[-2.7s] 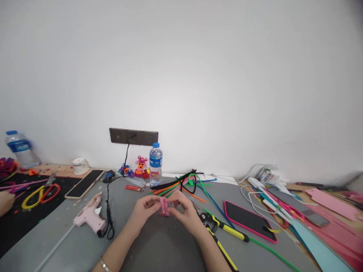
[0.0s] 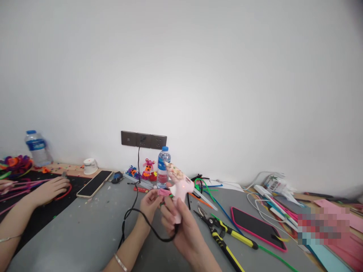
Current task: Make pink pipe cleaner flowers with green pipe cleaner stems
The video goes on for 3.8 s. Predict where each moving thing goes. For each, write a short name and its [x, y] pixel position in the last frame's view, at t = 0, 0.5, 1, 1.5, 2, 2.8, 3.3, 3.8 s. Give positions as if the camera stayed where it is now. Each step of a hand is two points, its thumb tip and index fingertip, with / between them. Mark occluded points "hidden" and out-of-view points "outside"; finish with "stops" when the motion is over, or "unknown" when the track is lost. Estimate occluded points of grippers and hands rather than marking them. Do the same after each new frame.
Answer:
pink hot glue gun: [181, 185] [188, 210] [187, 213] [188, 212] [189, 212] [191, 212] [188, 215] [188, 216]
left hand: [163, 194]/[161, 193] [165, 195]/[161, 194] [166, 198]/[163, 196] [166, 197]/[163, 196] [166, 197]/[162, 196] [165, 196]/[160, 195] [169, 200]/[163, 198] [167, 201]/[163, 198]
right hand: [177, 198]/[169, 199] [187, 220]/[177, 224] [182, 222]/[179, 235] [183, 220]/[176, 229] [184, 221]/[177, 228] [185, 220]/[179, 226] [181, 223]/[178, 236] [181, 223]/[182, 241]

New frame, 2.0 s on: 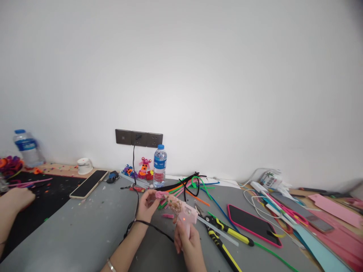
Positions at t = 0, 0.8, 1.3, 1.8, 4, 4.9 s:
pink hot glue gun: [185, 212] [187, 211] [184, 215] [184, 215] [104, 190] [76, 230]
right hand: [179, 221]/[173, 228] [181, 220]/[175, 226] [177, 223]/[174, 236] [177, 223]/[178, 241] [111, 210]/[110, 193] outside

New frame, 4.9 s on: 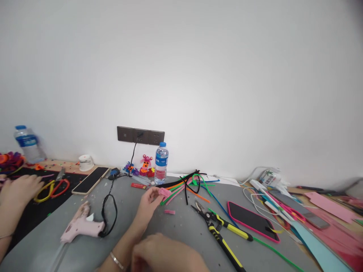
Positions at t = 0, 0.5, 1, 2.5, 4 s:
short pink pipe cleaner piece: [170, 212] [168, 210] [182, 192] [171, 196] hidden
left hand: [165, 194]/[163, 193] [165, 194]/[162, 193] [166, 196]/[163, 194] [169, 199]/[166, 197] [169, 201]/[166, 200]
right hand: outside [168, 210]/[170, 213] [182, 192]/[183, 197] [178, 196]/[177, 199] [176, 200]/[174, 202]

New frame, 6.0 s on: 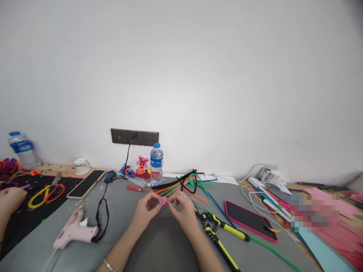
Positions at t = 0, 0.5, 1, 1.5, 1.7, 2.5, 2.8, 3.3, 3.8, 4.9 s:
folded pink pipe cleaner bundle: [163, 201] [163, 200] [163, 200] [158, 193] [160, 195] [161, 199] stops
left hand: [164, 203]/[162, 202] [163, 203]/[162, 202] [162, 202]/[162, 202] [157, 195]/[156, 194] [159, 196]/[157, 195] [162, 200]/[161, 199] stops

